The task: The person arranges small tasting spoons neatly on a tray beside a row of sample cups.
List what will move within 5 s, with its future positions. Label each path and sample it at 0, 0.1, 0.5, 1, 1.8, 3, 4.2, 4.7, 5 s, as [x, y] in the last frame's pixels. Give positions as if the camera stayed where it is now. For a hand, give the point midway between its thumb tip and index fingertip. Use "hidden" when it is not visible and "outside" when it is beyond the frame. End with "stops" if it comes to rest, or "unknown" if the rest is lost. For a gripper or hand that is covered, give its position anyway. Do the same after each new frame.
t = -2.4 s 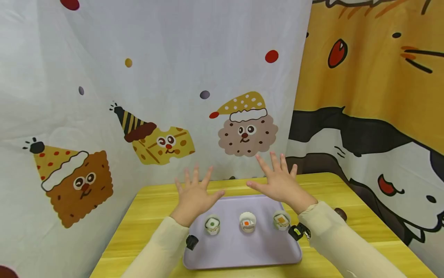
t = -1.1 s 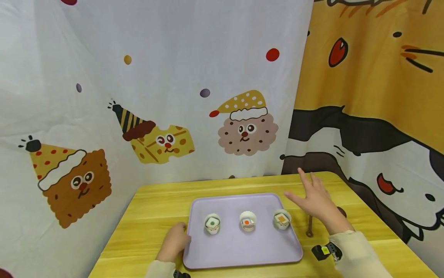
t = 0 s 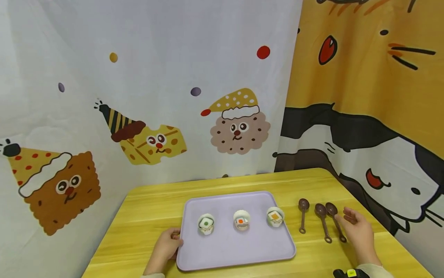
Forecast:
small brown spoon: [336, 220] [336, 220] [336, 220] [336, 218] [338, 218] [312, 216] [277, 208] [267, 207] [262, 208]
left hand: [182, 239] [182, 240] [182, 239] [182, 240] [183, 239] [182, 239] [182, 237] [184, 233] [185, 231]
right hand: [344, 212] [343, 215] [342, 224] [341, 228] [343, 224] [316, 222] [280, 214] [268, 214] [264, 216]

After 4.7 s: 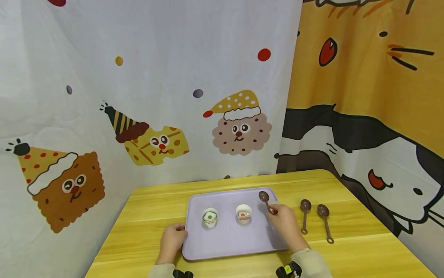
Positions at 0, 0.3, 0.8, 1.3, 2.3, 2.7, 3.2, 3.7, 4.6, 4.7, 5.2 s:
small brown spoon: [268, 206] [264, 208] [262, 215] stops
small brown spoon: [326, 222] [326, 222] [326, 222] [326, 222] [326, 222] [326, 222] [325, 219] [325, 215] [312, 202] [308, 201] [286, 198]
left hand: [186, 232] [187, 230] [186, 230] [187, 229] [187, 228] [187, 227] [189, 225] stops
right hand: [270, 215] [265, 216] [264, 220] [265, 223] [308, 204] [333, 213] [331, 223] [330, 219] [316, 206] [311, 205] [290, 201]

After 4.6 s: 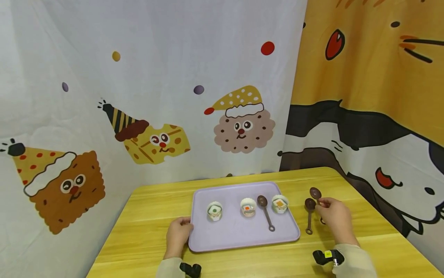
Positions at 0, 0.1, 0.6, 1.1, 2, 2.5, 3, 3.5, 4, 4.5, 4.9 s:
small brown spoon: [319, 203] [314, 202] [292, 199] [271, 198] [241, 198] [233, 202] [230, 209] [230, 212] [230, 215] stops
right hand: [321, 205] [316, 205] [294, 201] [273, 199] [242, 199] [234, 202] [231, 209] [231, 216] [231, 218] [230, 217] [246, 203]

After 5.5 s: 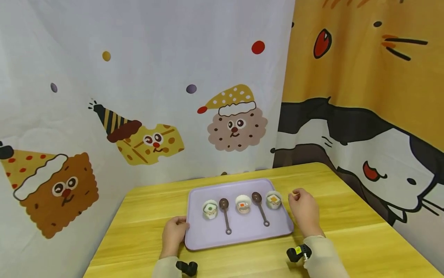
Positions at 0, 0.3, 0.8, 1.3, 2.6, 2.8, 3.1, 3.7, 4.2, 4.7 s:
small brown spoon: [302, 209] [302, 209] [303, 208] [304, 206] [276, 197] [269, 197] [256, 196] [235, 197] [219, 201] [206, 206]
right hand: [294, 195] [309, 204] [306, 213] [308, 210] [278, 201] [270, 201] [258, 199] [237, 200] [220, 204] [207, 209]

